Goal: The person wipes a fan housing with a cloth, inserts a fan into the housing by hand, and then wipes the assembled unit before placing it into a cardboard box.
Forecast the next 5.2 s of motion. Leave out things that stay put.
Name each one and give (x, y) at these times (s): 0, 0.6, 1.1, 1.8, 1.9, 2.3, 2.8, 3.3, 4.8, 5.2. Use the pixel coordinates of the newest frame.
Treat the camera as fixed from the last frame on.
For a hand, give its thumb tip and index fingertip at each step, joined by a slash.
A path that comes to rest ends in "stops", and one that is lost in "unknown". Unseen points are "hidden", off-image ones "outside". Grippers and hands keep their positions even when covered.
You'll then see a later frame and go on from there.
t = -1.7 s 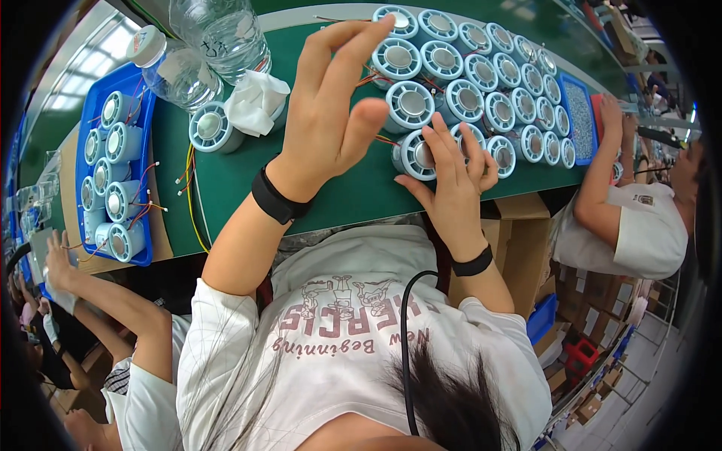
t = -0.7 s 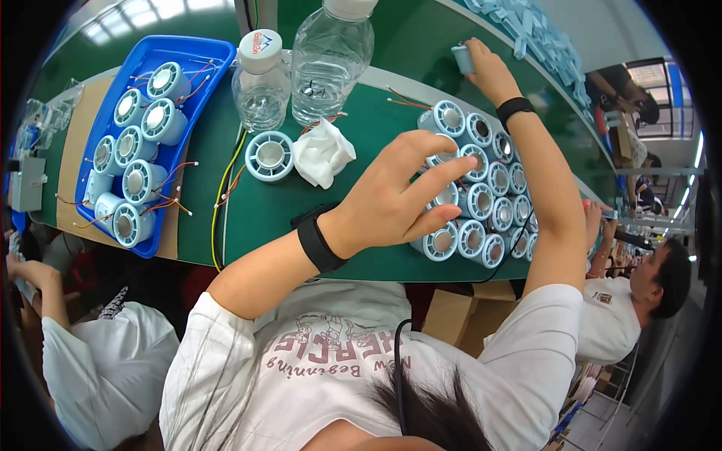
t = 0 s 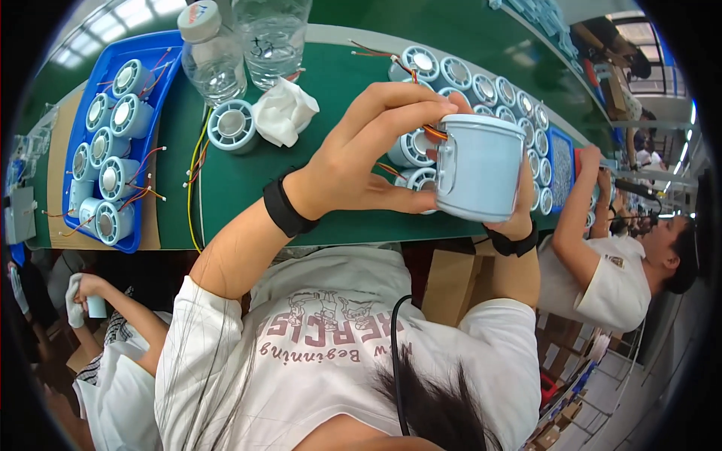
light blue cylindrical fan unit: (479, 167) (454, 171) (469, 189) (525, 111) (539, 116) (555, 181) (555, 181) (555, 181) hidden hidden
light blue cylindrical fan unit: hidden hidden hidden hidden hidden hidden (321, 149) (383, 265) (396, 270) (419, 291)
white wiping cloth: (284, 112) (284, 112) (284, 112) (284, 112) (284, 112) (284, 112) (291, 134) (338, 220) (368, 231) (353, 222)
left hand: (424, 174)/(449, 100) (430, 193)/(452, 112) (429, 182)/(464, 118) (419, 140)/(449, 107) (418, 138)/(445, 107) (304, 140)/(278, 91) (308, 166)/(277, 96) (364, 295)/(376, 189) (392, 274)/(384, 225) (355, 250)/(368, 222)
right hand: (480, 196)/(469, 106) (460, 256)/(522, 121) (481, 176)/(463, 114) (549, 119)/(560, 132) (547, 117)/(559, 129) (539, 127)/(558, 99) (396, 203)/(412, 152) (373, 272)/(405, 203) (385, 265)/(424, 240) (397, 279)/(449, 258)

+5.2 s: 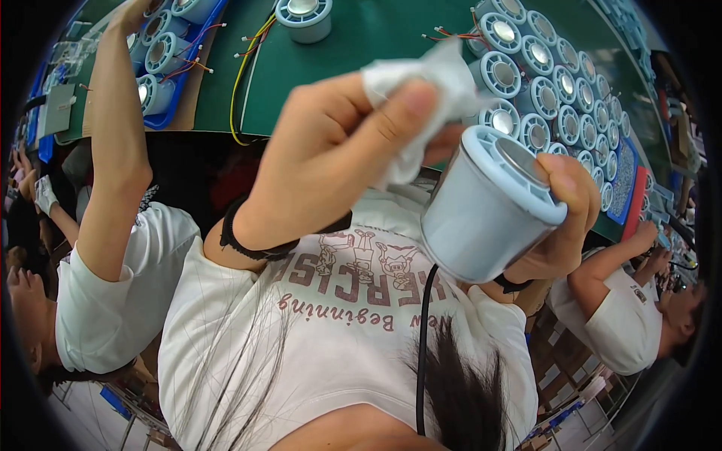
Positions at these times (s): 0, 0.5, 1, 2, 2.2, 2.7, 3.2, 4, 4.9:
light blue cylindrical fan unit: (487, 205) (486, 220) (489, 234) (454, 253) (452, 257) (457, 249) (468, 235) (389, 21) (355, 34)
white wiping cloth: (426, 96) (447, 134) (455, 147) (436, 177) (433, 180) (440, 171) (440, 135) (289, 81) (362, 89)
left hand: (424, 125)/(442, 108) (445, 192)/(475, 135) (444, 194)/(492, 181) (423, 230)/(455, 221) (425, 234)/(453, 224) (431, 221)/(453, 214) (422, 180)/(450, 162) (302, 90)/(299, 36) (373, 63)/(373, 54)
right hand: (460, 190)/(535, 163) (457, 189)/(518, 158) (451, 209)/(503, 171) (444, 255)/(480, 189) (443, 254)/(481, 190) (454, 235)/(484, 183) (466, 221)/(493, 173) (381, 62)/(412, 7) (416, 9)/(390, 18)

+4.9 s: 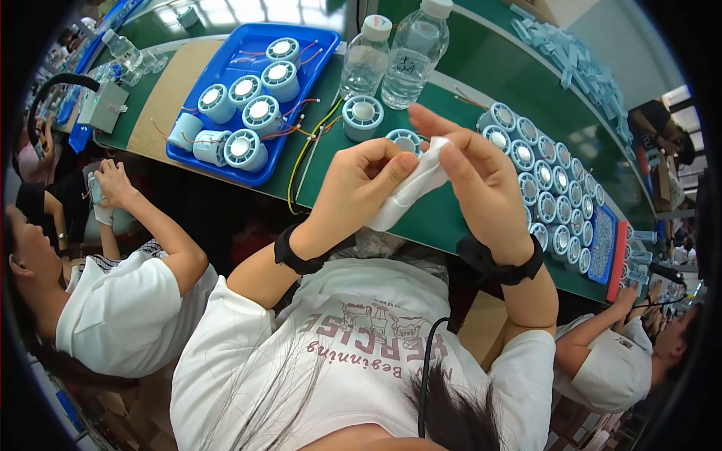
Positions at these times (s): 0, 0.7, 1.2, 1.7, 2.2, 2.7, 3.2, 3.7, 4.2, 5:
light blue cylindrical fan unit: (403, 144) (414, 160) (416, 159) (402, 147) (379, 163) (412, 183) (409, 182) (409, 182) (411, 179) (382, 176)
white wiping cloth: (411, 184) (508, 92) (538, 63) (488, 7) (497, 82) (453, 210) (460, 217) (458, 217) (458, 220) (515, 161)
large clear plastic bottle: (414, 59) (412, 55) (495, 20) (447, 62) (403, 110) stops
left hand: (413, 167)/(411, 159) (409, 183)/(419, 129) (407, 179)/(417, 137) (421, 174)/(398, 119) (414, 185)/(382, 132) (431, 216)/(407, 142) (433, 213)/(403, 139) (434, 213)/(404, 141) (437, 216)/(405, 140) (411, 192)/(394, 138)
right hand: (450, 140)/(432, 141) (414, 11)/(433, 2) (560, 33)/(550, 36) (498, 26)/(514, 9) (465, 119)/(478, 93) (449, 227)/(439, 208) (459, 238)/(443, 212) (447, 234)/(442, 207) (438, 236)/(441, 206) (499, 184)/(501, 162)

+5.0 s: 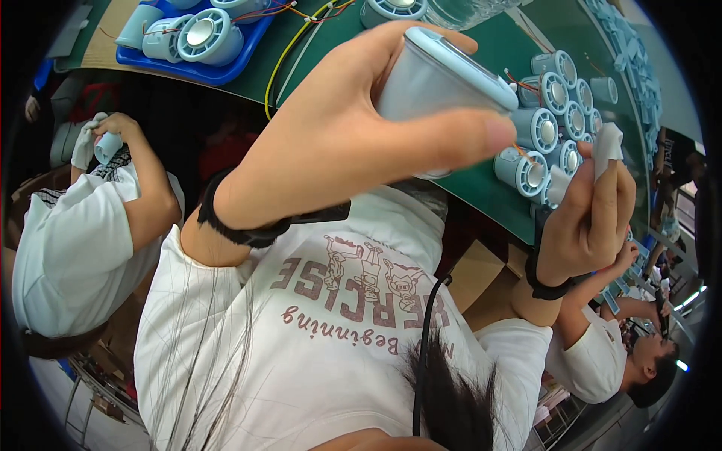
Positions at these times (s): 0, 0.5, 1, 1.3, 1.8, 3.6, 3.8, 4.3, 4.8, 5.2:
light blue cylindrical fan unit: (442, 96) (449, 109) (472, 159) (452, 128) (435, 97) (503, 89) (503, 89) (457, 79) (587, 193) (605, 230)
white wiping cloth: (606, 147) (553, 158) (606, 132) (639, 157) (635, 154) (624, 220) (633, 214) (622, 225) (610, 235) (599, 244)
light blue cylindrical fan unit: (604, 90) (604, 90) (604, 90) (604, 90) (604, 90) (570, 189) (601, 169) (611, 209) (637, 216) (637, 216)
left hand: (487, 139)/(462, 42) (403, 15)/(499, 91) (496, 127)/(497, 119) (444, 179)/(464, 80) (419, 121)/(450, 45) (552, 100)/(558, 208) (522, 142)/(533, 96) (441, 107)/(461, 42) (580, 188)/(569, 124) (566, 257)/(602, 169)
right hand: (575, 162)/(589, 137) (538, 181)/(548, 148) (570, 173)/(579, 128) (622, 179)/(632, 142) (644, 137)/(658, 137) (566, 241)/(610, 135) (600, 215)/(635, 155) (602, 211)/(620, 204) (631, 213)/(653, 194) (565, 237)/(617, 200)

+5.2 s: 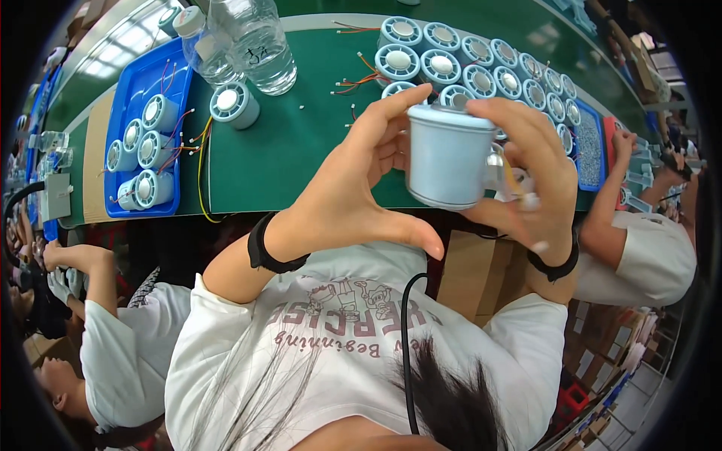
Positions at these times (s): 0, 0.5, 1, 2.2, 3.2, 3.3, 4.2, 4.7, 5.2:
light blue cylindrical fan unit: (449, 156) (453, 160) (453, 170) (572, 141) hidden hidden hidden hidden hidden
white wiping cloth: (496, 169) (548, 169) (535, 196) hidden hidden (531, 52) (502, 101) (602, 210) (581, 219)
light blue cylindrical fan unit: outside outside outside outside outside outside (423, 98) (599, 144) (585, 169)
left hand: (440, 212)/(430, 97) (430, 219)/(433, 90) (431, 197)/(458, 91) (369, 96)/(405, 85) (367, 90)/(394, 72) (369, 82)/(393, 56) (406, 150)/(386, 55) (378, 100)/(377, 51) (372, 80)/(374, 63)
right hand: (458, 189)/(466, 111) (545, 130)/(551, 88) (475, 213)/(509, 115) (577, 127)/(578, 131) (512, 29)/outside (496, 34)/outside (460, 156)/(433, 50) (601, 149)/(612, 157) (579, 163)/(587, 175)

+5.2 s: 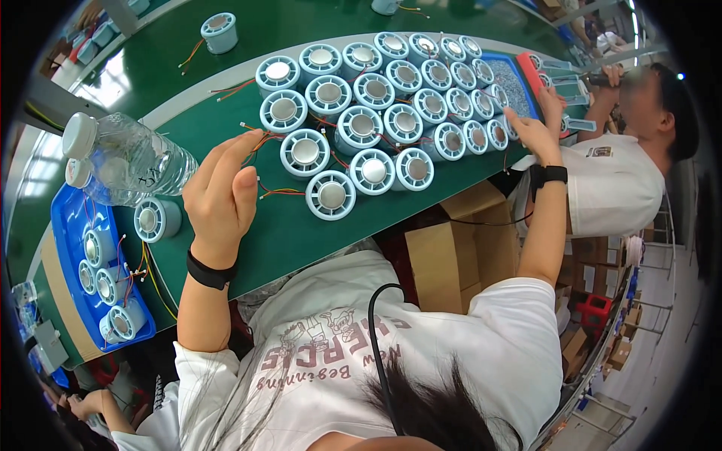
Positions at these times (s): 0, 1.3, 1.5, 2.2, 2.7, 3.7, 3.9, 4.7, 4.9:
white wiping cloth: (523, 162) (371, 55) (327, 129) (276, 203) (251, 170) (397, 7) (388, 17) (277, 198) (286, 199)
light blue cylindrical fan unit: (386, 6) (300, 80) (242, 187) (207, 268) (191, 225) (226, 115) stops
light blue cylindrical fan unit: (219, 33) (219, 33) (219, 33) (219, 33) (219, 33) outside (274, 41) (233, 261) (225, 254)
left hand: (255, 163)/(254, 133) (263, 151)/(247, 110) (273, 220)/(247, 144) (242, 264)/(135, 268) (214, 259)/(155, 255) (188, 257)/(176, 239) (214, 238)/(193, 210) (227, 315)/(193, 228) (238, 311)/(173, 241)
right hand: (502, 112)/(514, 118) (340, 108)/(312, 48) (332, 240)/(252, 113) (284, 251)/(184, 213) (247, 210)/(172, 171) (365, 5)/outside (314, 55)/(271, 9) (300, 232)/(186, 222) (302, 246)/(201, 201)

